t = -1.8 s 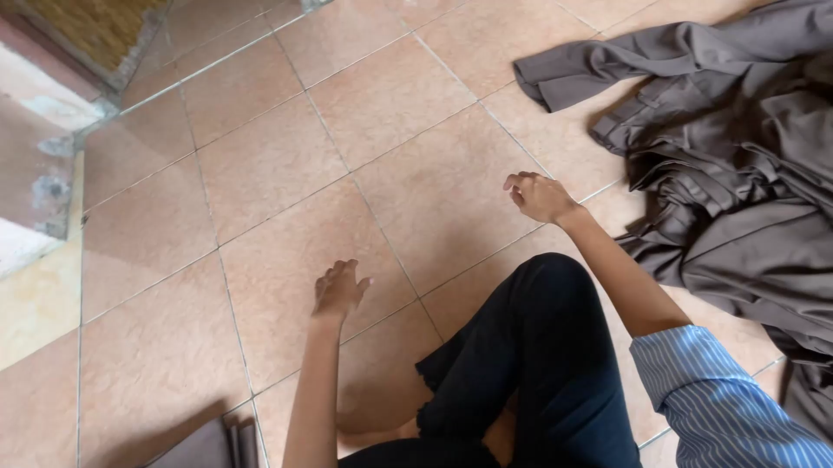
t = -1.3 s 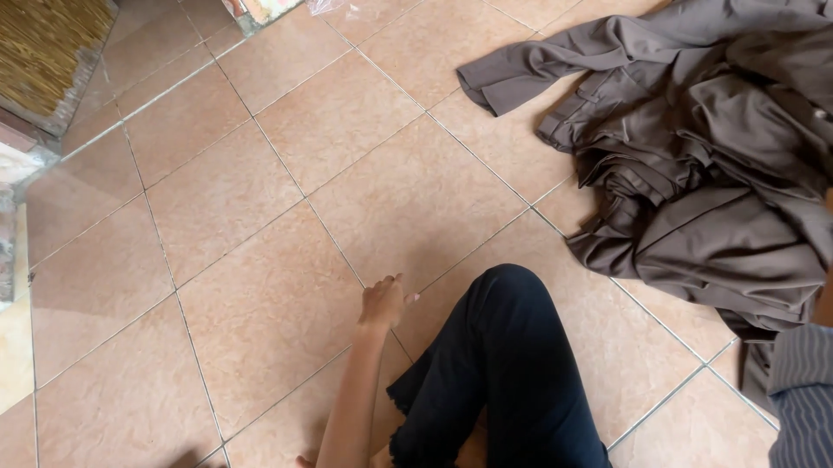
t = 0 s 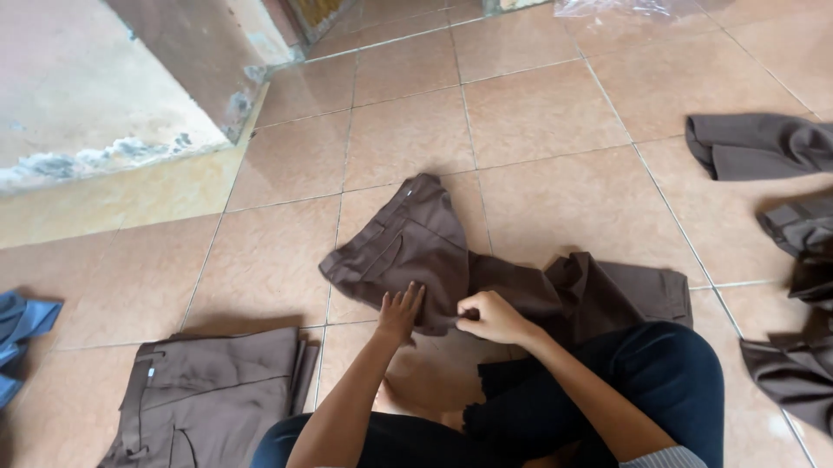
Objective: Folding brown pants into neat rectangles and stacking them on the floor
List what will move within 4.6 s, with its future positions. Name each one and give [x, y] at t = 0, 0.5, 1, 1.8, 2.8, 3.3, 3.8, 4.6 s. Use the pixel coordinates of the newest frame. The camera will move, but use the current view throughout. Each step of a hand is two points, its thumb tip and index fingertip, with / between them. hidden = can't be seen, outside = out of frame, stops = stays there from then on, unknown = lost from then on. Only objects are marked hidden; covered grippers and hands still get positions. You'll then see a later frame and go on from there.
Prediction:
brown pants: [449, 273] [458, 299] [475, 296] [490, 291] [471, 335] [461, 352] [465, 344] [409, 320]
left hand: [411, 346]/[423, 288] [357, 322]/[353, 305] [363, 350]/[320, 326] [380, 264]/[380, 289] [414, 301]/[392, 250] [388, 288]/[412, 283] [395, 303]/[409, 260] [191, 265]/[201, 284]
right hand: [460, 322]/[461, 325] [490, 342]/[475, 326] [542, 278]/[536, 276] [442, 300]/[431, 276] [463, 274]/[460, 266] [449, 323]/[432, 319] [442, 302]/[435, 253] [496, 304]/[493, 281]

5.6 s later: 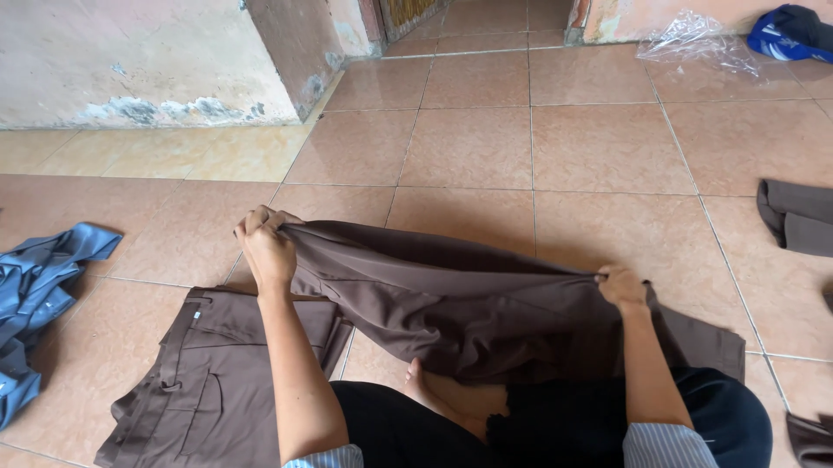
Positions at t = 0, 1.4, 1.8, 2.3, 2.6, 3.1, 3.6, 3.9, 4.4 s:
brown pants: [469, 299] [529, 291] [546, 296] [538, 309] [521, 305] [519, 281] [549, 200] [539, 309] [563, 304]
left hand: [275, 229]/[300, 228] [347, 253]/[350, 244] [301, 250]/[296, 252] [317, 260]/[310, 271] [303, 271]/[289, 294] [290, 204]/[289, 201] [267, 230]/[267, 231] [335, 314]/[305, 326] [414, 281]/[391, 261]
right hand: [600, 277]/[600, 272] [727, 317]/[726, 323] [764, 403]/[767, 406] [827, 406]/outside [817, 399]/outside outside outside [824, 377]/outside [807, 351]/outside

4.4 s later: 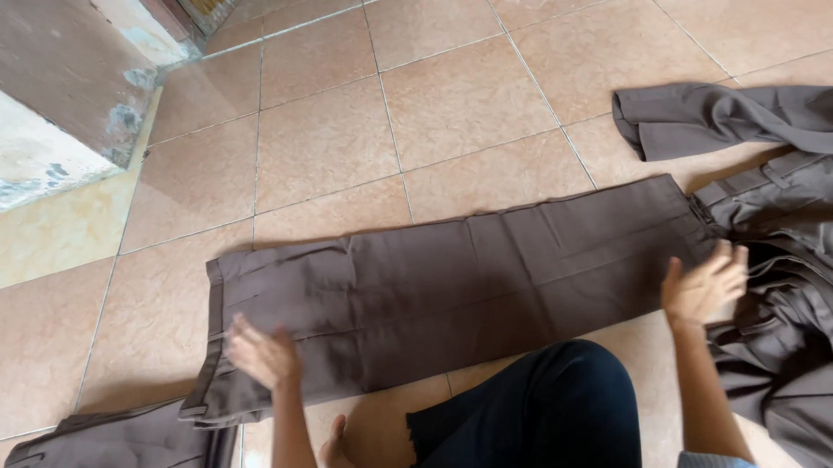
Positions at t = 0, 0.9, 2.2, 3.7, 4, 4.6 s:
left hand: [284, 328]/[244, 319] [470, 321]/[451, 288] [474, 317]/[454, 285] [444, 324]/[423, 296] [315, 340]/[280, 326] [368, 285]/[348, 258]
right hand: [674, 264]/[713, 244] [572, 229]/[576, 205] [718, 240]/[735, 237] [521, 305]/[521, 274] stops

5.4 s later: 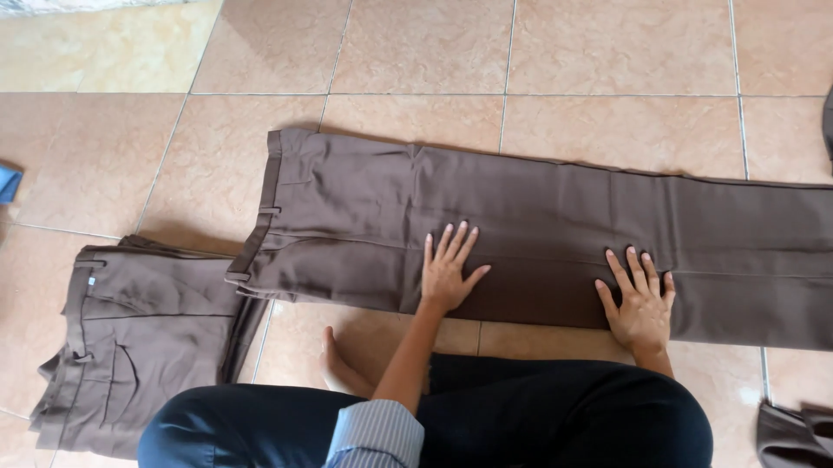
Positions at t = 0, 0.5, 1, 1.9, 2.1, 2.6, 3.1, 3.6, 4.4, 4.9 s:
brown pants: [527, 241] [527, 241] [527, 241] [527, 241] [491, 238] [445, 245] [428, 239] [431, 230] [442, 234] [406, 290]
left hand: [484, 269]/[470, 230] [357, 237]/[317, 221] [545, 291]/[531, 250] [538, 283]/[523, 243] [539, 286]/[524, 245] [531, 268]/[524, 243] [530, 200]/[509, 184] [479, 200]/[462, 179] [508, 272]/[496, 233] [483, 195]/[512, 193]
right hand: [598, 284]/[609, 254] [588, 280]/[596, 249] [637, 272]/[642, 241] outside outside [713, 201]/[728, 198] [501, 249]/[511, 230] [590, 236]/[625, 215] [680, 199]/[690, 195] [559, 221]/[572, 205]

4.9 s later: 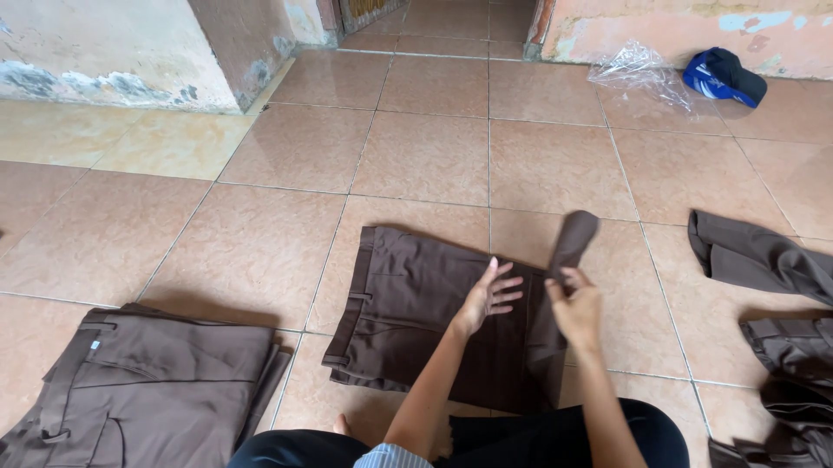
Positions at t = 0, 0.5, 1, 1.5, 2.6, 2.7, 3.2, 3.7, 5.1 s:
brown pants: [449, 319] [440, 310] [435, 311] [432, 313] [444, 308] [444, 308] [444, 308] [453, 315] [195, 389]
left hand: [495, 260]/[508, 266] [425, 273]/[413, 254] [392, 293]/[356, 287] [362, 292]/[335, 299] [357, 277]/[341, 272] [392, 273]/[376, 258] [414, 307]/[392, 284] [397, 308]/[372, 312] [61, 421]/outside
right hand: [551, 282]/[558, 272] [498, 312]/[505, 294] [502, 304]/[521, 295] [491, 308]/[513, 305] [536, 290]/[537, 281] [502, 288]/[502, 273] [470, 306]/[473, 283] [508, 316]/[534, 308] [265, 438]/[265, 421]

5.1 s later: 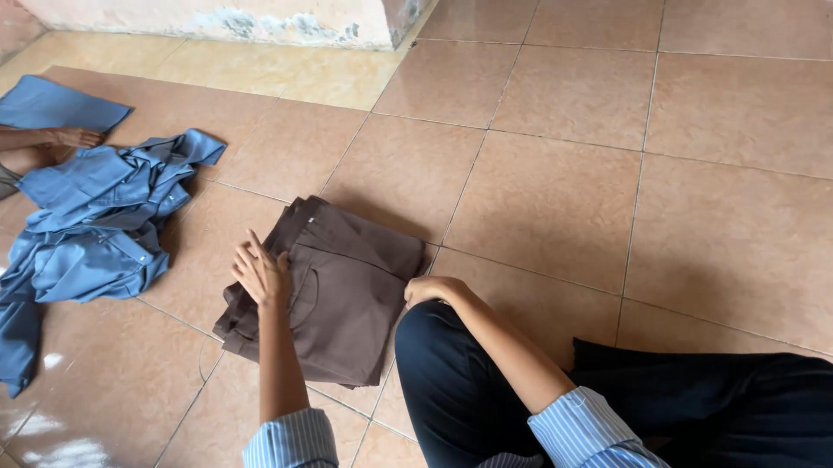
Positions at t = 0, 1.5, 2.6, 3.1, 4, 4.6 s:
brown pants: hidden hidden outside [752, 330] [718, 311] [714, 310]
left hand: [289, 251]/[256, 227] [703, 321]/[702, 306] [616, 228]/[593, 229] [561, 216]/[548, 218] [563, 213]/[546, 203] [561, 202]/[547, 214]
right hand: [408, 307]/[407, 297] outside [717, 245]/[728, 245] [672, 257]/[688, 248] [688, 243]/[688, 239] [641, 247]/[646, 237]

